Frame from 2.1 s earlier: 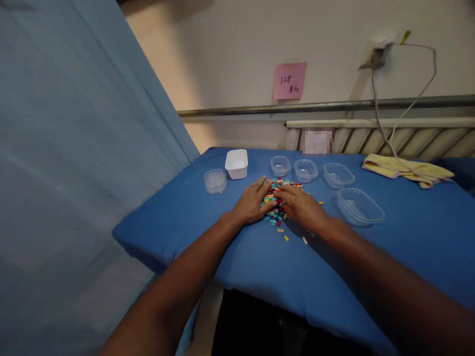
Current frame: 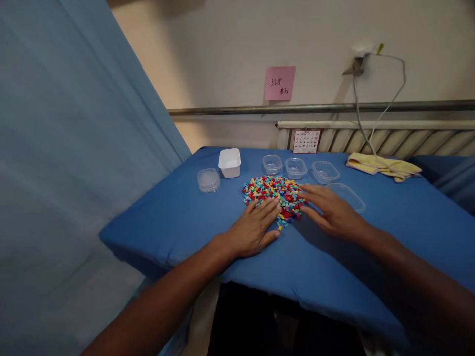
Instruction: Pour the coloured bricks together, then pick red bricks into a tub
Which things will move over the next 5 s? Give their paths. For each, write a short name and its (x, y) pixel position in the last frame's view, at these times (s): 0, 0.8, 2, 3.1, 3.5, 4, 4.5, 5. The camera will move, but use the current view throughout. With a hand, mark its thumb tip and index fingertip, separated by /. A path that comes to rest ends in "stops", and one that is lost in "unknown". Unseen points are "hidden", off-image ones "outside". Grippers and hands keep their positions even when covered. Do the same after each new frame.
small red brick: hidden (296, 216) (282, 213) (338, 185) (337, 188) (335, 192) (333, 196) (333, 196)
left hand: (283, 243)/(287, 215) (338, 309)/(316, 291) (327, 290)/(317, 293) (329, 299)/(317, 292) (337, 300)/(322, 291) (335, 299)/(322, 292) (342, 305)/(321, 293) (340, 303)/(322, 294)
right hand: (303, 211)/(294, 198) (299, 218)/(294, 218) (285, 217)/(281, 217) (339, 186)/(343, 187) (315, 197)/(308, 193) (306, 199)/(299, 197) (304, 202)/(298, 202) (302, 207)/(294, 204)

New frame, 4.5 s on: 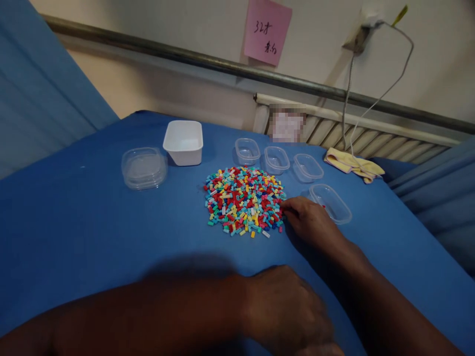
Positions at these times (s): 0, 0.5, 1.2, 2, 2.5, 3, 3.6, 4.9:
small red brick: hidden (277, 211) (313, 194) (334, 216) stops
small red brick: hidden hidden hidden hidden hidden (275, 221) (304, 196) hidden
right hand: (287, 211)/(280, 210) (285, 219)/(275, 214) (317, 201)/(311, 196) (285, 210)/(278, 208) (288, 213)/(278, 204) (282, 225)/(274, 225) (309, 201)/(303, 199) (276, 214)/(267, 213)

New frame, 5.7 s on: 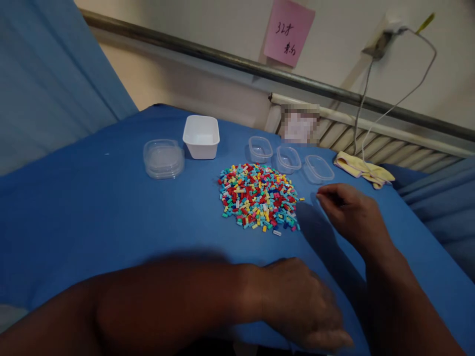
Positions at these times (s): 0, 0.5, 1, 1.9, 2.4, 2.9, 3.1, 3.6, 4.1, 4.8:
small red brick: hidden hidden (274, 201) (315, 193) hidden hidden hidden hidden hidden hidden
left hand: outside/(324, 334) (352, 349)/(323, 328) (354, 351)/(323, 327) (355, 350)/(322, 327) (353, 349)/(319, 325) (353, 355)/(323, 329) (353, 352)/(323, 328) stops
right hand: (320, 197)/(318, 193) (286, 208)/(278, 206) (279, 205)/(270, 202) (314, 195)/(314, 185) (341, 192)/(339, 186) (293, 208)/(280, 199) (295, 205)/(283, 199) (287, 214)/(275, 206) (291, 204)/(285, 199) (289, 206)/(282, 206)

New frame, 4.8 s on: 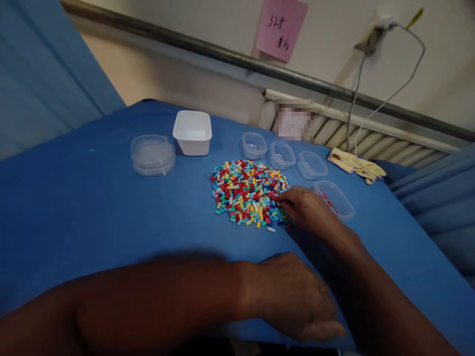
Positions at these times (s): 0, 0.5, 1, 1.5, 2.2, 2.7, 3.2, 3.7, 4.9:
small red brick: hidden (282, 198) (290, 193) stops
left hand: (345, 343)/(318, 324) (343, 293)/(315, 284) (272, 199)/(276, 206) (273, 208)/(274, 214) (288, 195)/(290, 197) (294, 199)/(290, 194) (289, 196)/(290, 192) (288, 194)/(288, 193) (293, 197)/(285, 187)
right hand: (283, 202)/(276, 203) (285, 203)/(281, 202) (297, 199)/(290, 196) (294, 201)/(289, 200) (292, 201)/(287, 200) (293, 198)/(289, 196) (294, 198)/(292, 196) (295, 197)/(292, 196) (292, 199)/(286, 196)

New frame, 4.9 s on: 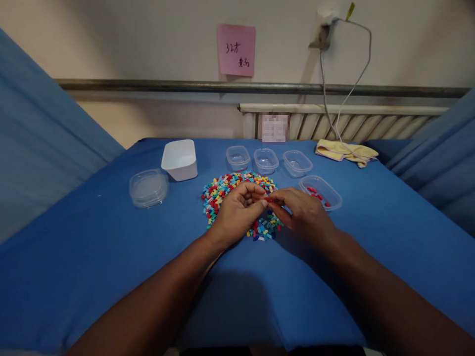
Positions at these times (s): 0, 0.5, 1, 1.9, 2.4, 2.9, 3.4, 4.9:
small red brick: (267, 201) (311, 182) hidden hidden hidden hidden hidden hidden
small red brick: hidden hidden hidden hidden (274, 200) (314, 181) hidden hidden
left hand: (270, 203)/(263, 195) (295, 242)/(287, 252) (337, 352)/(306, 325) (340, 350)/(308, 323) (336, 340)/(310, 322) (331, 340)/(307, 322) (332, 338)/(310, 322) (335, 338)/(309, 321)
right hand: (271, 205)/(265, 203) (313, 183)/(311, 181) (279, 211)/(274, 215) (278, 199)/(275, 202) (278, 202)/(275, 201) (314, 184)/(312, 180) (278, 197)/(273, 196) (275, 210)/(271, 217)

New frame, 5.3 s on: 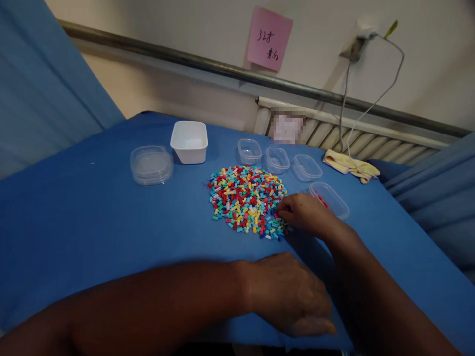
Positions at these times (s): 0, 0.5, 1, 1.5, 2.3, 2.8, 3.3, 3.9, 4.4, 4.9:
small red brick: (277, 211) (321, 187) hidden hidden hidden hidden hidden hidden hidden hidden
small red brick: hidden hidden hidden (264, 229) (264, 231) (263, 222) (264, 223) (321, 192) hidden hidden
right hand: (286, 213)/(281, 220) (323, 191)/(320, 190) (261, 232)/(256, 223) (271, 230)/(264, 220) (269, 235)/(265, 231) (269, 224)/(262, 227) (269, 226)/(264, 227) (317, 199)/(319, 196) (275, 227)/(271, 227) (261, 228)/(254, 228)

